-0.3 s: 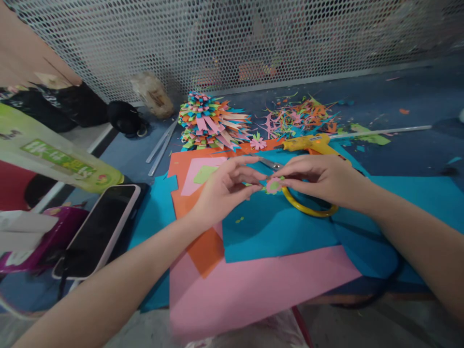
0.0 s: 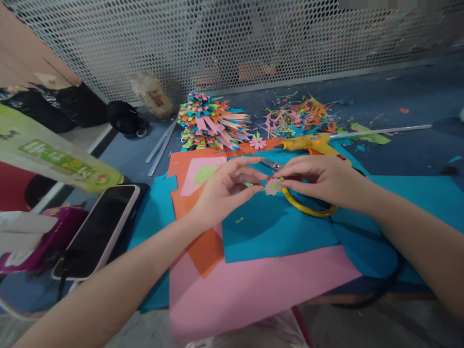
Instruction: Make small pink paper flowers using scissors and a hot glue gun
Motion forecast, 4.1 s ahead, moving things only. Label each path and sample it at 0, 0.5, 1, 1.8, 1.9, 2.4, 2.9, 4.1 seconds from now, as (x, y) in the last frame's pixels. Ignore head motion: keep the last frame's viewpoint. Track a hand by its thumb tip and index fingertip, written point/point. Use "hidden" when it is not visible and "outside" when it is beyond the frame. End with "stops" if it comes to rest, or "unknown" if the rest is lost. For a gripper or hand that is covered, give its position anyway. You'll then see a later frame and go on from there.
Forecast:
small pink paper flower with green stem: (272, 187) (272, 187) (272, 187) (272, 185) (272, 185) (272, 182) (272, 183) (276, 206)
left hand: (267, 190)/(264, 163) (267, 193)/(264, 164) (265, 194)/(267, 164) (266, 191)/(262, 162) (265, 189)/(260, 161) (266, 185)/(264, 162) (267, 182)/(263, 161) (272, 196)/(272, 173)
right hand: (278, 184)/(267, 186) (278, 185)/(268, 186) (276, 186)/(269, 188) (276, 185)/(273, 187) (277, 185)/(273, 186) (275, 184)/(274, 183) (275, 184)/(273, 184) (283, 190)/(273, 201)

